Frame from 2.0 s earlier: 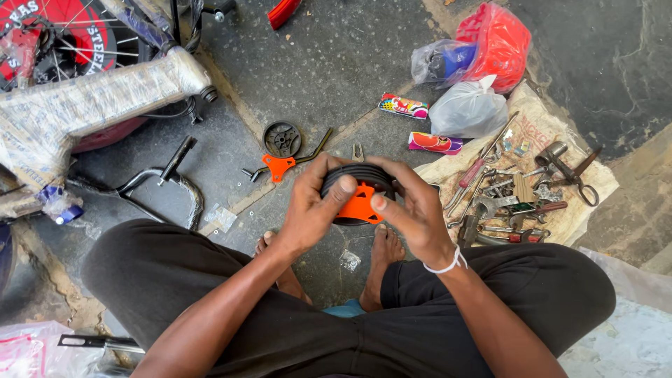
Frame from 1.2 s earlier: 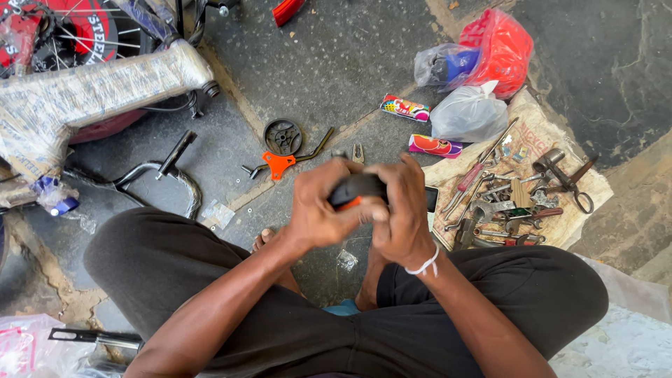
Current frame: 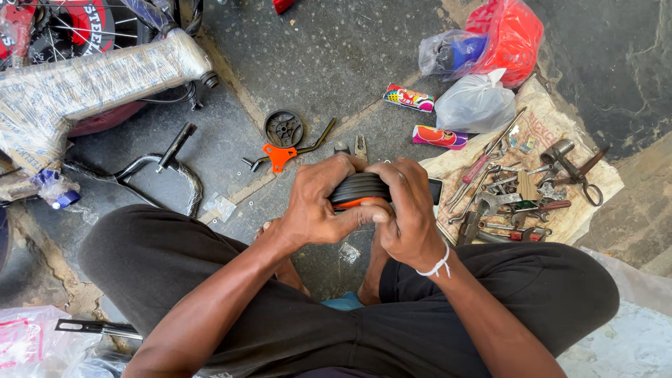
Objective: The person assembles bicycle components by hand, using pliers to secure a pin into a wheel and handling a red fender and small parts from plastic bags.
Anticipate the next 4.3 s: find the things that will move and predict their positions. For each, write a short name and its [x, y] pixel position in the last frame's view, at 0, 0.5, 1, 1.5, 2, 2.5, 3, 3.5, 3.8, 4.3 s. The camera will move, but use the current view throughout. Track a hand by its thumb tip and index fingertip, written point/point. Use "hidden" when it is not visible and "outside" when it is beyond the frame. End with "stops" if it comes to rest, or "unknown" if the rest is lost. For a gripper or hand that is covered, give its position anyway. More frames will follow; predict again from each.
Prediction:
assembled training wheel with orange cap: [360, 192] [85, 115] hidden hidden hidden [241, 156] stops
black plastic wheel: [284, 128] [284, 128] [284, 128] [284, 128] [284, 128] [284, 128] [293, 87] [292, 119] [297, 117] [365, 145]
bent black metal bracket: [311, 147] [311, 147] [311, 147] [311, 147] [333, 106] [331, 87] [325, 97] [325, 148] [288, 145] [313, 141]
orange three-pronged hub cap: [279, 156] [279, 156] [279, 156] [279, 156] [293, 98] [280, 107] [246, 93] stops
left hand: [384, 223]/[363, 179] [151, 135]/[100, 118] [198, 255]/[177, 255] [244, 214]/[232, 216] [257, 125]/[252, 134] [273, 153]/[272, 160] [284, 164]/[287, 170] [320, 172]/[331, 179] [281, 161]/[282, 165] [312, 173]/[306, 156]
right hand: [368, 203]/[374, 169] [414, 162]/[434, 135] [492, 136]/[499, 112] [352, 143]/[345, 132] [347, 155]/[345, 155] [337, 150]/[343, 134] [342, 155]/[342, 145] [340, 194]/[334, 204] [296, 147]/[304, 119] [380, 139]/[371, 139]

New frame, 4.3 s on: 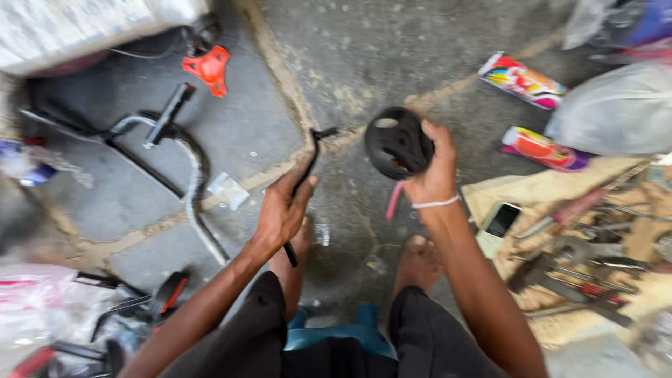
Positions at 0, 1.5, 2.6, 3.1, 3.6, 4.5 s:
black plastic wheel: [399, 143] [314, 162] [361, 206] [358, 200] [360, 202] [353, 191]
bent black metal bracket: [299, 189] [305, 255] [326, 236] [327, 231] [282, 290] [275, 289]
small metal washer: hidden hidden [369, 208] [364, 198] [365, 201] [360, 187]
left hand: [316, 179]/[310, 149] [321, 207]/[325, 178] [364, 239]/[352, 216] [359, 232]/[347, 202] [341, 209]/[349, 215] [338, 205]/[345, 204]
right hand: [427, 126]/[413, 123] [445, 185]/[452, 174] [371, 215]/[371, 206] [405, 212]/[401, 203] [429, 196]/[434, 188] [389, 199]/[391, 191]

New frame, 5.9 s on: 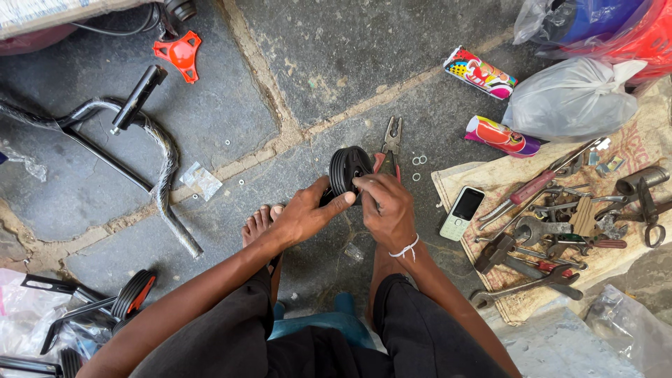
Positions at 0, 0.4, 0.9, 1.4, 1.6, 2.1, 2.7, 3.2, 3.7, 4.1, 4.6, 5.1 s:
black plastic wheel: [351, 174] [349, 174] [350, 174] [350, 174] [353, 176] [352, 176] [352, 178] [338, 178] [333, 172] [331, 174] [317, 171] [324, 170]
bent black metal bracket: [324, 197] [324, 197] [325, 196] [326, 198] [329, 198] [329, 197] [269, 256] [264, 254] [243, 232] [239, 224] [233, 214] [225, 186]
red-handled pliers: [390, 150] [390, 150] [390, 150] [390, 150] [390, 150] [390, 150] [390, 150] [388, 165] [417, 188] [405, 199] [401, 231] [383, 226]
small metal washer: hidden hidden hidden hidden hidden hidden [358, 178] [341, 179] [335, 171] [332, 174] [323, 173] hidden
thin metal cotter pin: [359, 178] [357, 179] [359, 179] [360, 179] [361, 179] [362, 181] [362, 174] [347, 175] [341, 167] [338, 169] [329, 170] hidden
left hand: [351, 198]/[332, 199] [350, 196]/[331, 201] [352, 196]/[330, 203] [354, 200]/[332, 202] [356, 201]/[332, 201] [354, 203]/[334, 200] [344, 193]/[339, 180] [327, 194]/[329, 186] [324, 177]/[323, 183] [320, 178]/[322, 176] [314, 178]/[307, 168] [318, 184]/[307, 172]
right hand: [366, 190]/[358, 179] [365, 187]/[360, 174] [367, 185]/[373, 170] [363, 183]/[368, 175] [364, 185]/[367, 178] [363, 187]/[371, 174] [386, 181]/[388, 179] [388, 179]/[394, 174] [405, 220]/[404, 197] [395, 224]/[398, 217] [396, 255]/[386, 257] [380, 252]/[374, 259]

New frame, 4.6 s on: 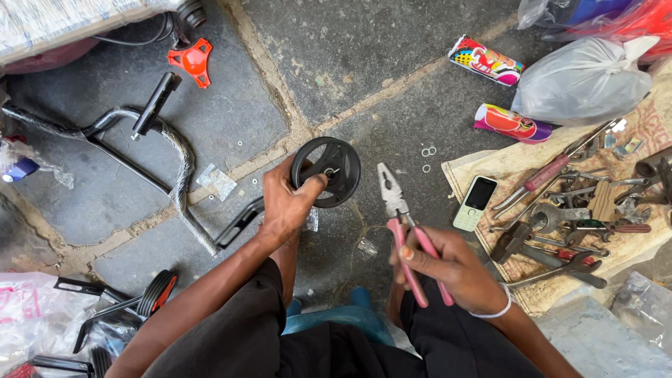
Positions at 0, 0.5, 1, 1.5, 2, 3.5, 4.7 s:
black plastic wheel: [326, 172] [332, 171] [339, 178] [342, 179] [343, 181] [337, 158] [346, 177]
bent black metal bracket: [246, 217] [237, 191] [229, 182] [226, 180] [229, 193] [263, 185] [261, 177]
red-handled pliers: [405, 226] [388, 222] [385, 221] [385, 219] [388, 216] [384, 230] [397, 232]
left hand: [322, 178]/[315, 169] [327, 184]/[316, 173] [333, 191]/[325, 168] [334, 193]/[326, 169] [338, 202]/[322, 187] [339, 189]/[319, 151] [346, 206]/[328, 170]
right hand: [406, 251]/[397, 254] [390, 249]/[385, 257] [381, 244]/[384, 251] [377, 235]/[389, 253] [389, 241]/[397, 232] [403, 289]/[352, 256] [428, 267]/[381, 250]

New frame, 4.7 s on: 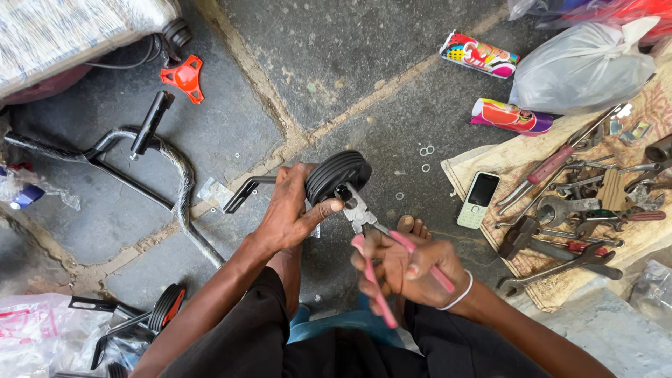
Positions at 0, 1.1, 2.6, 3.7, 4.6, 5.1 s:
black plastic wheel: [338, 178] [243, 110] [277, 159] [338, 178] [340, 193] [342, 217]
bent black metal bracket: [252, 184] [170, 188] hidden [240, 184] [249, 185] [330, 175]
orange three-pronged hub cap: [185, 77] [185, 77] [341, 135] [329, 214] [330, 218] [318, 248]
red-handled pliers: [376, 239] [338, 156] stops
left hand: [339, 208]/[321, 172] [238, 99]/[196, 79] [241, 160]/[265, 165] [348, 238]/[314, 181] [348, 241]/[319, 195] [366, 268]/[347, 197]
right hand: [418, 271]/[371, 254] [347, 183]/[350, 173] [346, 146]/[344, 126] [361, 213]/[359, 195] [368, 200]/[385, 172] [354, 233]/[357, 185]

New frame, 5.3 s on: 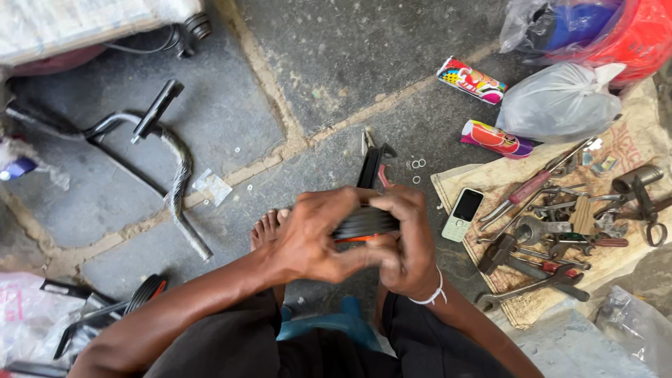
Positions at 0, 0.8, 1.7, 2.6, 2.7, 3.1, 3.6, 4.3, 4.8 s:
black plastic wheel: [364, 223] [358, 211] [360, 177] [365, 227] [363, 229] [101, 244] [101, 260] stops
bent black metal bracket: [370, 168] hidden hidden [347, 172] [347, 177] [216, 229] [68, 287] stops
orange three-pronged hub cap: [359, 238] [362, 223] [368, 192] [354, 239] [353, 244] [107, 254] [102, 261] stops
red-handled pliers: [376, 160] [376, 160] [376, 160] [376, 160] [376, 160] [376, 160] [398, 175] [380, 182] [386, 176]
black bicycle handlebar with stem: [120, 127] [120, 127] [120, 127] [120, 127] [120, 127] [120, 127] [120, 127] [151, 137] [162, 139]
left hand: [391, 266]/[378, 205] [370, 238]/[349, 208] [356, 209]/[342, 184] [385, 266]/[363, 223] [387, 268]/[365, 227] [245, 169]/[220, 164] [134, 179]/[121, 184] [171, 206]/[149, 212] [174, 206]/[150, 211]
right hand: [373, 239]/[379, 198] [372, 227]/[376, 185] [386, 196]/[384, 176] [370, 241]/[381, 205] [368, 243]/[378, 208] [429, 200]/[436, 191] [402, 203]/[408, 197] [375, 211]/[384, 199] [397, 246]/[403, 239]

